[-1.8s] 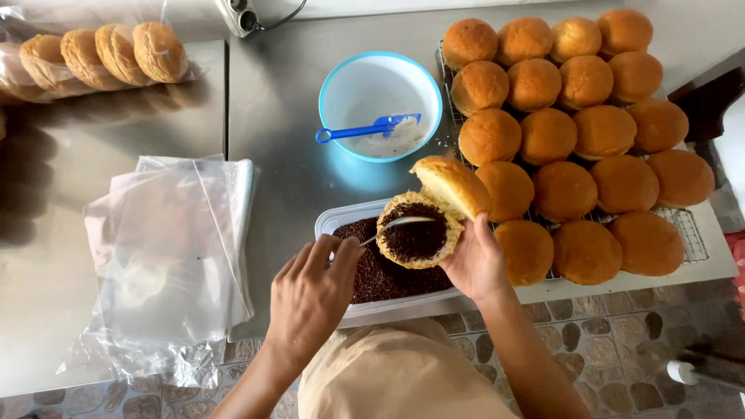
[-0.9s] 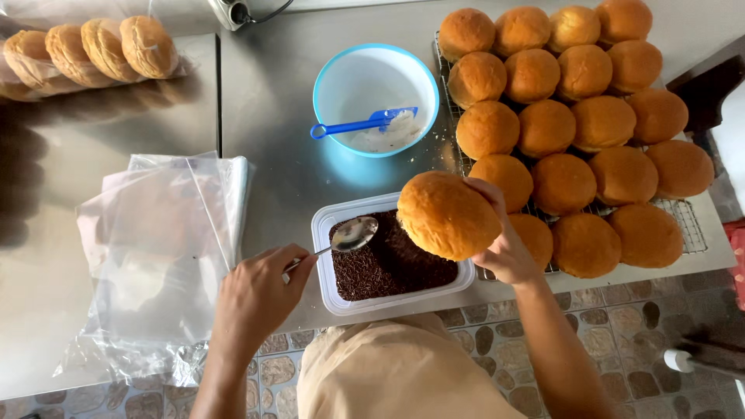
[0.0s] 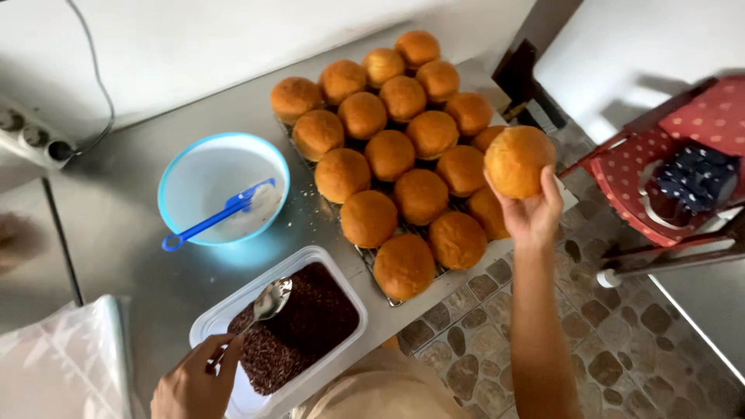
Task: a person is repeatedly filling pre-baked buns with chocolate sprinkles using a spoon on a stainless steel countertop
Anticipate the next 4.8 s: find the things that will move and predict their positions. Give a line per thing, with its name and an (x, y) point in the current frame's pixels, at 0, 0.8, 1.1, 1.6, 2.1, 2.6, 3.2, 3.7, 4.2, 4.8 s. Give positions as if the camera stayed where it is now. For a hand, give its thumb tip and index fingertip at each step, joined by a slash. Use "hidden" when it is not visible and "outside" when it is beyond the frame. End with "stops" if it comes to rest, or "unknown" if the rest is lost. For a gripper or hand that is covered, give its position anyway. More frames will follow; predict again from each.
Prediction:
metal spoon: (253, 321) (247, 318) (245, 320) (253, 314) (250, 312) (284, 345) (251, 345) (289, 345) (256, 335) (244, 340)
golden brown bun: (519, 162) (529, 189) stops
golden brown bun: (488, 141) (488, 141) (497, 146) (511, 117) (394, 240) (370, 265) (298, 302) (331, 276) (290, 287) (297, 285)
left hand: (240, 341)/(236, 342) (236, 336)/(235, 342) (234, 338)/(235, 342) (241, 331)/(240, 335) (221, 342)/(228, 341) (281, 354)/(275, 359) (240, 362)/(225, 379) (278, 358)/(277, 363) (243, 353)/(234, 365) (227, 362)/(227, 358)
right hand: (545, 168)/(538, 143) (568, 174)/(578, 178) (510, 124)/(518, 144) (548, 123)/(521, 101) (444, 242)/(372, 222) (416, 251)/(376, 236) (334, 291)/(306, 273) (375, 250)/(340, 240) (330, 274)/(297, 254) (341, 277)/(302, 252)

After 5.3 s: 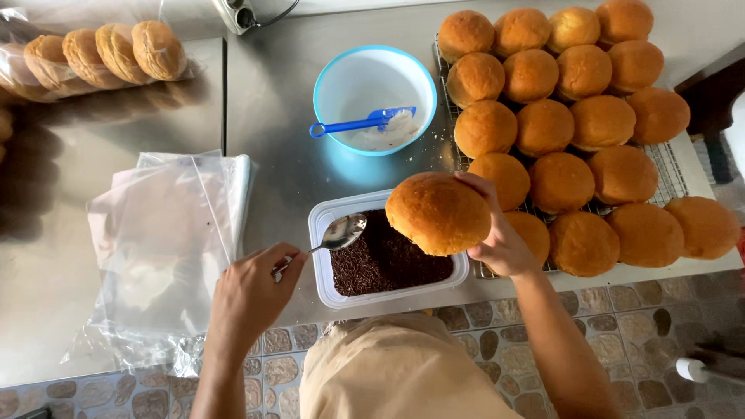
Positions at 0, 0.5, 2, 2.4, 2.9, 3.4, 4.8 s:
metal spoon: (320, 247) (330, 242) (331, 238) (344, 232) (363, 236) (376, 265) (375, 265)
golden brown bun: (439, 213) (514, 162) (680, 165) stops
golden brown bun: (658, 115) (658, 115) (667, 100) (663, 92) (490, 190) (472, 217) (456, 202)
left hand: (302, 259)/(299, 261) (312, 258)/(307, 258) (322, 247)/(323, 255) (332, 242)/(327, 243) (346, 249)/(345, 243) (363, 271)/(357, 276) (359, 271)/(356, 278)
right hand: (471, 249)/(459, 177) (564, 154)/(535, 121) (669, 90)/(707, 83) (701, 128)/(669, 84) (538, 206)/(482, 180) (531, 213)/(495, 193) (504, 191)/(462, 179)

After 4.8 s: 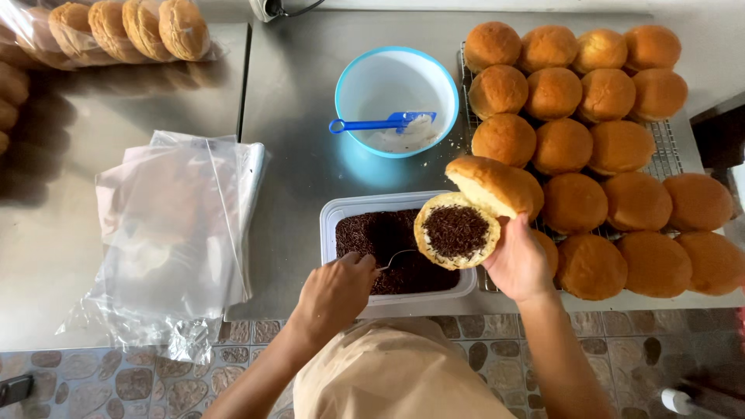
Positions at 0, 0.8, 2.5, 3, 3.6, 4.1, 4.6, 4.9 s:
metal spoon: (387, 267) (388, 253) (340, 235) (342, 237) (344, 239) (375, 232) (383, 262) (387, 270)
golden brown bun: (475, 212) (429, 211) (713, 122) (689, 142) (683, 146) stops
golden brown bun: (659, 93) (659, 93) (659, 93) (659, 93) (666, 85) (663, 118) (509, 212) (495, 222)
left hand: (370, 271)/(366, 277) (374, 262)/(363, 267) (330, 243)/(326, 245) unknown
right hand: (526, 206)/(484, 190) (482, 206)/(432, 185) (732, 112)/outside (708, 122)/(712, 135) (676, 68)/(695, 83) (703, 152)/(665, 101) (556, 222)/(515, 200) (551, 223)/(495, 206)

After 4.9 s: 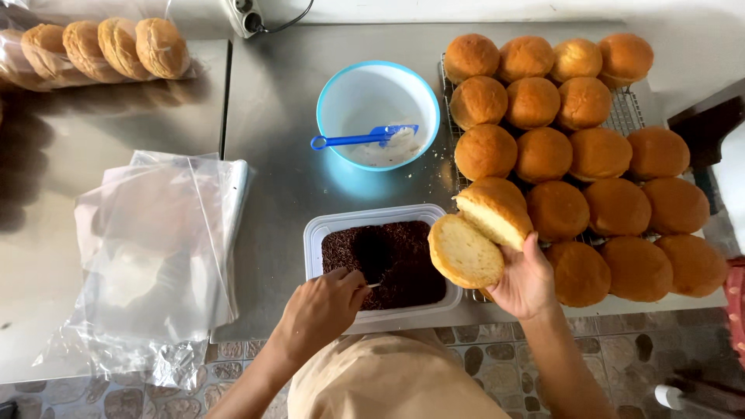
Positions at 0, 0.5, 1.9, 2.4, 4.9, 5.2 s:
metal spoon: (374, 285) (354, 272) (371, 271) (330, 272) (343, 251) (352, 250)
golden brown bun: (478, 234) (425, 245) (413, 225) (422, 238) (637, 103) (637, 103)
golden brown bun: (624, 58) (624, 58) (624, 58) (624, 58) (672, 13) (601, 96)
left hand: (366, 287)/(356, 293) (342, 281)/(321, 292) (355, 283)/(347, 287) (313, 281)/(303, 282) (341, 250)/(340, 253) (342, 261)/(335, 260)
right hand: (532, 234)/(478, 218) (453, 258)/(447, 203) (457, 223)/(418, 201) (446, 274)/(440, 203) (721, 7)/(704, 1) (644, 125)/(609, 86)

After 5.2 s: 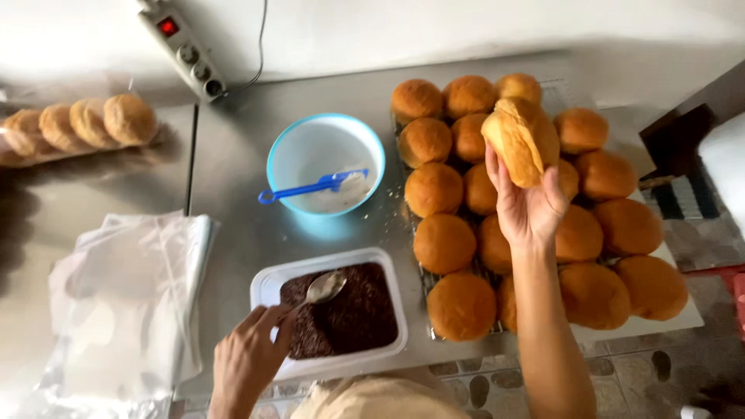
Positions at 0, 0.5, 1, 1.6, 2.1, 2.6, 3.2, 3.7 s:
metal spoon: (305, 303) (328, 329) (294, 335) (284, 302) (304, 327) (295, 319) (267, 326) (263, 318)
golden brown bun: (520, 141) (425, 281) (410, 280) (359, 288) (393, 268) (344, 278) (345, 289) (346, 289)
left hand: (294, 316)/(289, 314) (319, 333)/(314, 343) (281, 341)/(276, 346) (264, 322)/(269, 322) (292, 334)/(280, 345) (277, 335)/(273, 339) (250, 335)/(245, 337) (245, 328)/(242, 330)
right hand: (554, 169)/(525, 131) (479, 287)/(434, 257) (454, 271)/(432, 247) (409, 269)/(377, 260) (430, 274)/(433, 231) (393, 265)/(362, 246) (388, 306)/(380, 251) (366, 292)/(391, 224)

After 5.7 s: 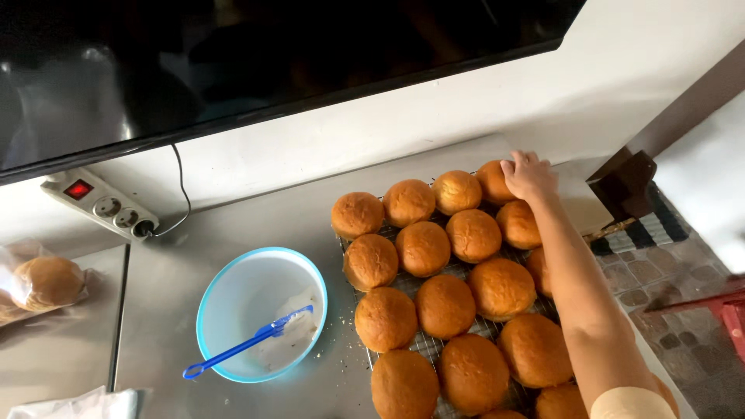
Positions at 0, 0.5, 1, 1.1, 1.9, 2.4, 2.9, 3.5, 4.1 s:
small pale golden bun: (456, 192) (454, 188) (406, 313) (379, 374) outside outside outside outside outside
right hand: (504, 161)/(514, 156) (450, 208)/(471, 181) (439, 362)/(406, 291) outside/(380, 358) outside/(356, 418) outside outside outside outside

